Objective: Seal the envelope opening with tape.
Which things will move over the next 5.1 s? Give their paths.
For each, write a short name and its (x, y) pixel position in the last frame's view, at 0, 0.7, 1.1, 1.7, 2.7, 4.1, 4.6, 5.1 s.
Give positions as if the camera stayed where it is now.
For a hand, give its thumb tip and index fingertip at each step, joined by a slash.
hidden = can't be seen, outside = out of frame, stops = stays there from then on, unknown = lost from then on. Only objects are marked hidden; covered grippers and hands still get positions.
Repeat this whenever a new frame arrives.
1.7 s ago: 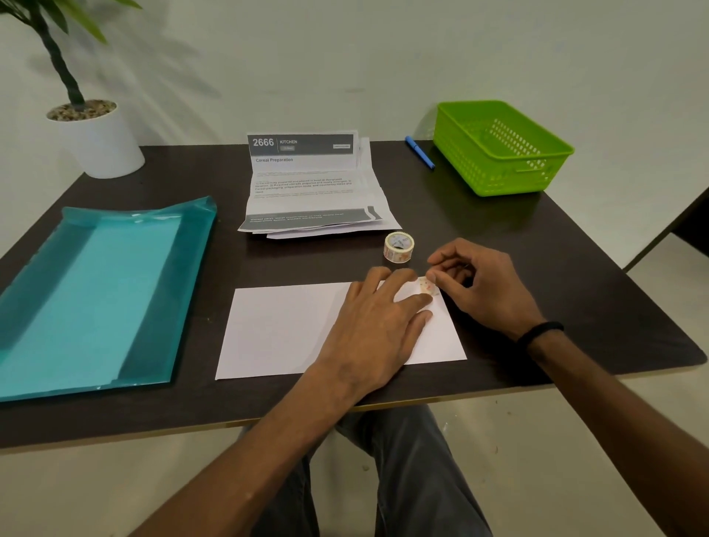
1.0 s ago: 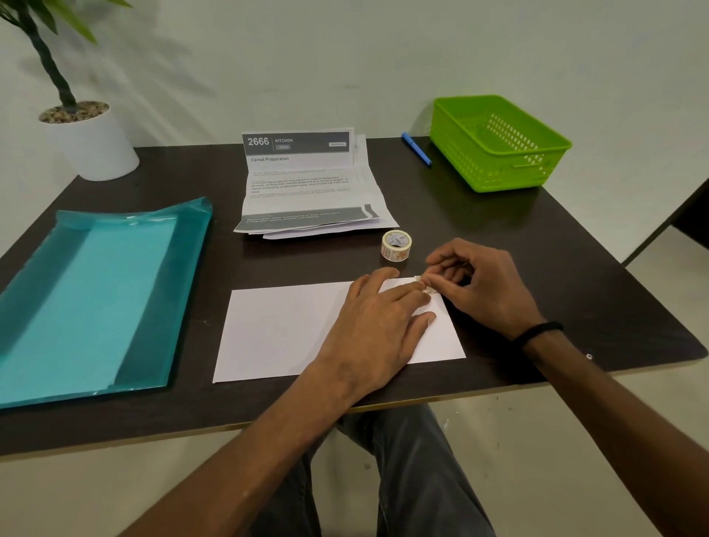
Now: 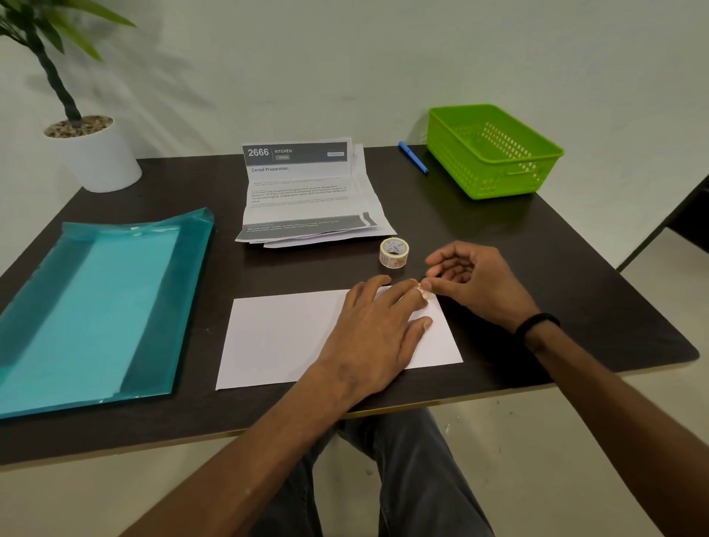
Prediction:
white envelope with tape patch: (319, 337) (319, 338) (316, 334) (343, 332) (325, 314) (351, 238) (438, 218) (489, 161)
left hand: (425, 316)/(424, 296) (424, 319)/(424, 297) (409, 307)/(405, 296) (325, 313)/(284, 260) (219, 273)/(211, 263) (249, 242)/(242, 236) (400, 288)/(391, 274) (467, 218)/(458, 206)
right hand: (422, 286)/(428, 266) (418, 282)/(428, 267) (413, 270)/(427, 269) (415, 285)/(423, 278) (421, 279)/(423, 274) (417, 267)/(412, 252) (474, 232)/(472, 212) (517, 237)/(526, 220)

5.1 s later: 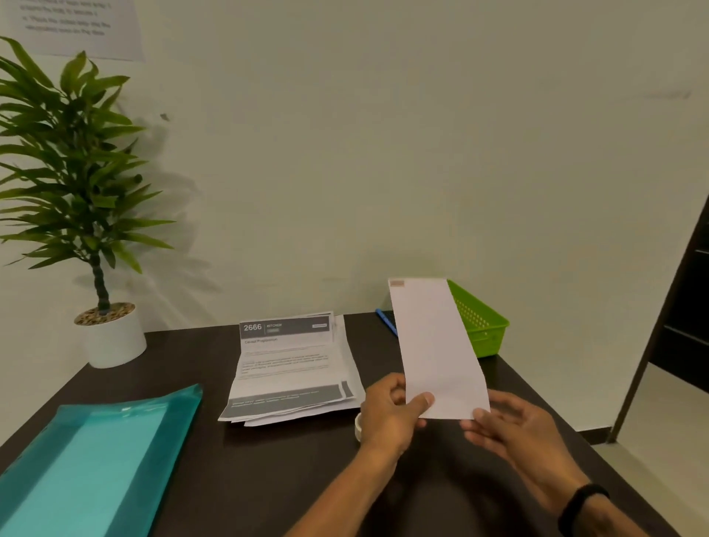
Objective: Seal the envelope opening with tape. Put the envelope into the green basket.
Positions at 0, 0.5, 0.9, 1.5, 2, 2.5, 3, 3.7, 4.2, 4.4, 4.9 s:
white envelope with tape patch: (436, 348) (473, 331) (475, 327) (467, 324) (458, 321) stops
printed paper sheet numbered 2666: (288, 368) (288, 368) (288, 368) (288, 368) (288, 368) (288, 368) (288, 368) (289, 366) (287, 363) (286, 363) (282, 380)
small patterned tape roll: (360, 426) (360, 426) (360, 426) (360, 426) (360, 426) (360, 426) (367, 422) (397, 404) stops
left hand: (428, 394)/(420, 383) (464, 350)/(444, 333) (456, 334)/(448, 333) (458, 331)/(453, 327) (464, 330)/(441, 319) (411, 349)/(406, 342) (245, 383)/(225, 381) (250, 390)/(235, 391) (240, 392)/(225, 387) (234, 391)/(231, 385) (230, 409)/(228, 400)
right hand: (476, 412)/(481, 393) (509, 351)/(514, 345) (511, 332)/(514, 331) (506, 321)/(516, 326) (493, 326)/(503, 327) (481, 346)/(484, 341) (337, 441)/(350, 385) (325, 417)/(335, 382) (313, 411)/(328, 398) (319, 389)/(329, 385) (336, 400)/(338, 399)

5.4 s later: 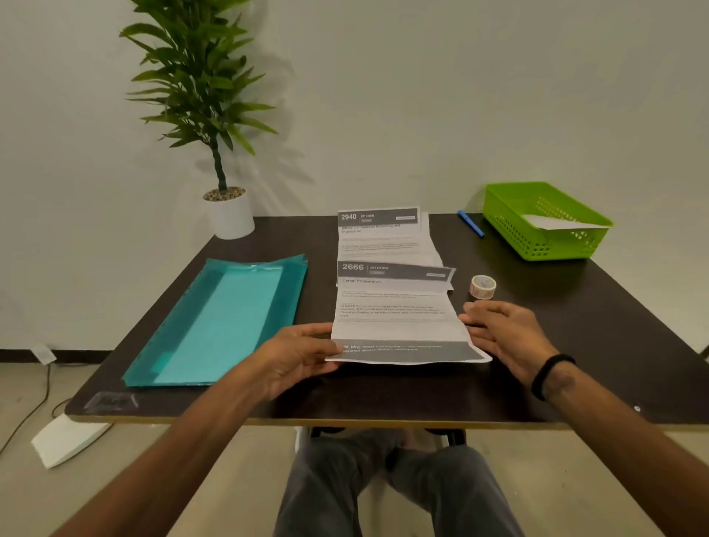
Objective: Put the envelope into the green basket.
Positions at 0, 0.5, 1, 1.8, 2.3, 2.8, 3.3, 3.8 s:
printed paper sheet numbered 2666: (397, 314) (406, 339) (413, 322) (408, 315) (402, 324) (403, 318) (408, 307) (406, 300)
left hand: (345, 350)/(346, 332) (349, 301)/(335, 298) (371, 293)/(344, 257) (351, 276)/(353, 262) (349, 257)/(361, 271) (370, 273)/(348, 247) (375, 274)/(370, 271) (364, 275)/(366, 267)
right hand: (463, 307)/(467, 308) (467, 343)/(468, 307) (450, 275)/(452, 263) (448, 270)/(438, 263) (442, 264)/(435, 263) (435, 276)/(440, 255) (435, 276)/(435, 265) (438, 277)/(439, 263)

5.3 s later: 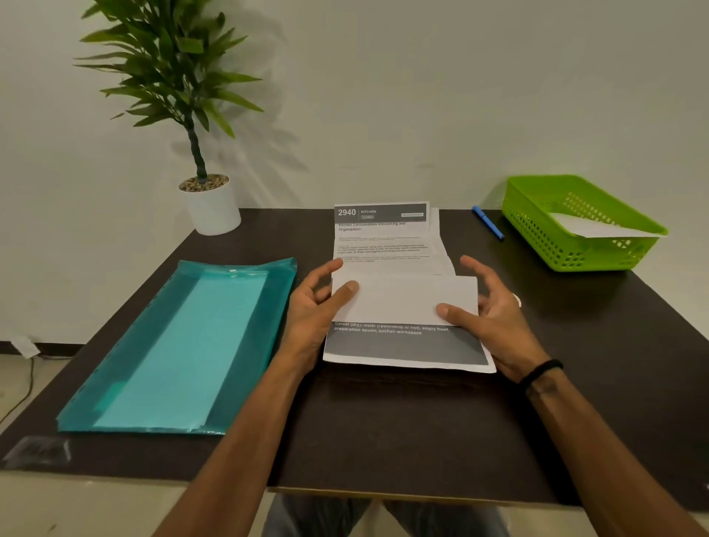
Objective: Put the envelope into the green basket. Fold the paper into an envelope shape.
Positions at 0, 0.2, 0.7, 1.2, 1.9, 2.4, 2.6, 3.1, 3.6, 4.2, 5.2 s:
printed paper sheet numbered 2666: (405, 321) (412, 327) (413, 367) (408, 379) (407, 370) (410, 376) (412, 376) (391, 378) stops
plain white envelope: hidden hidden hidden hidden hidden hidden hidden hidden (219, 275) (224, 271) (238, 186)
left hand: (356, 288)/(345, 264) (368, 315)/(360, 291) (347, 355)/(353, 340) (341, 376)/(362, 343) (394, 373)/(383, 339) (353, 379)/(346, 342) (351, 378)/(344, 339) (290, 318)/(289, 304) (232, 290)/(228, 278) (225, 281)/(205, 261) (220, 276)/(204, 266)
right hand: (440, 310)/(462, 262) (450, 314)/(468, 273) (470, 348)/(468, 336) (512, 390)/(469, 379) (438, 380)/(433, 338) (478, 385)/(469, 354) (479, 392)/(471, 363) (363, 358)/(356, 340) (271, 286)/(267, 288) (256, 264)/(253, 266) (308, 126)/(300, 124)

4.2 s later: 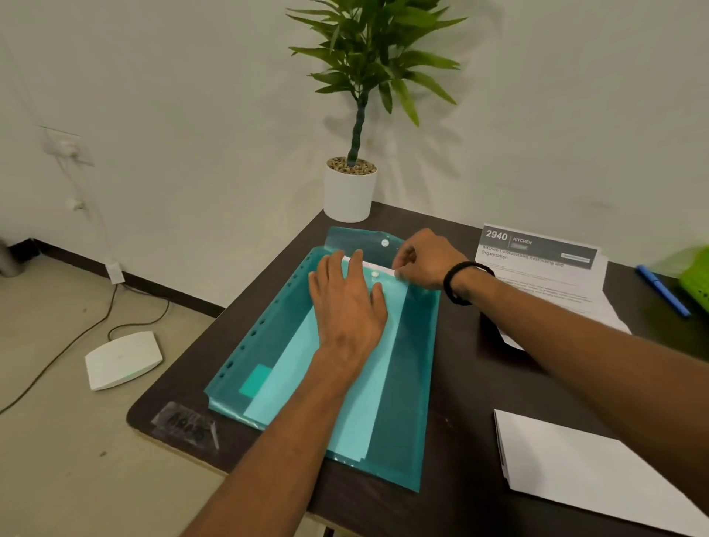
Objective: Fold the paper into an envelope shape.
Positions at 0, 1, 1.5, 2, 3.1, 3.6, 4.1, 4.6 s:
plain white envelope: (372, 269) (449, 185) outside outside outside outside outside outside
left hand: (375, 282)/(356, 253) (378, 276)/(355, 258) outside/(674, 145) outside/(706, 314) (574, 368)/(574, 352) (564, 361)/(563, 351) (556, 352)/(553, 345) (579, 374)/(577, 369)
right hand: (401, 270)/(397, 271) (554, 134)/(539, 129) outside outside (682, 405)/(674, 386) (664, 416)/(663, 392) (671, 414)/(671, 383) (659, 418)/(657, 397)

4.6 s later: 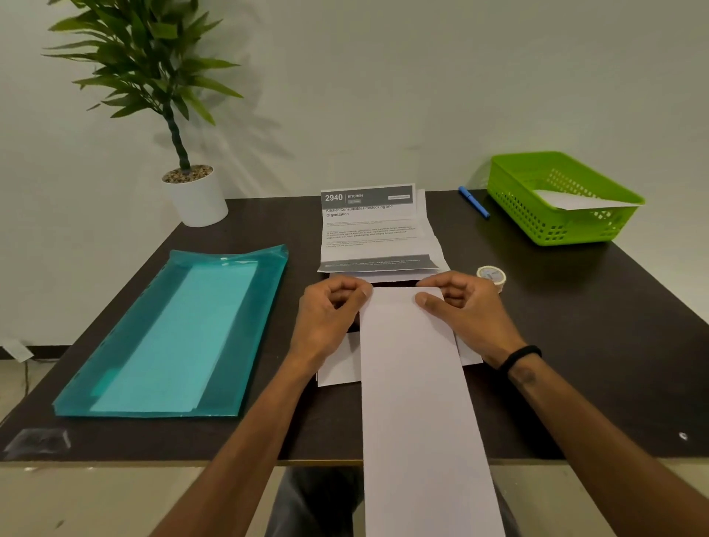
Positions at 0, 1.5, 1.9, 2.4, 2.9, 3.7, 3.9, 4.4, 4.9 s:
plain white envelope: (421, 404) (394, 389) (389, 386) (341, 291) (353, 295) (377, 285) (383, 283) (376, 275) (364, 286)
left hand: (366, 287)/(368, 284) (350, 269)/(358, 282) (383, 330)/(375, 310) (353, 241)/(376, 235) (408, 344)/(403, 240) (411, 334)/(424, 238) (387, 325)/(420, 233) (334, 315)/(366, 221) (376, 337)/(391, 240)
right hand: (419, 298)/(420, 284) (433, 288)/(435, 280) (439, 285)/(440, 278) (428, 295)/(430, 272) (429, 294)/(429, 284) (434, 288)/(434, 273) (434, 285)/(434, 274) (432, 285)/(437, 270) (431, 289)/(432, 284)

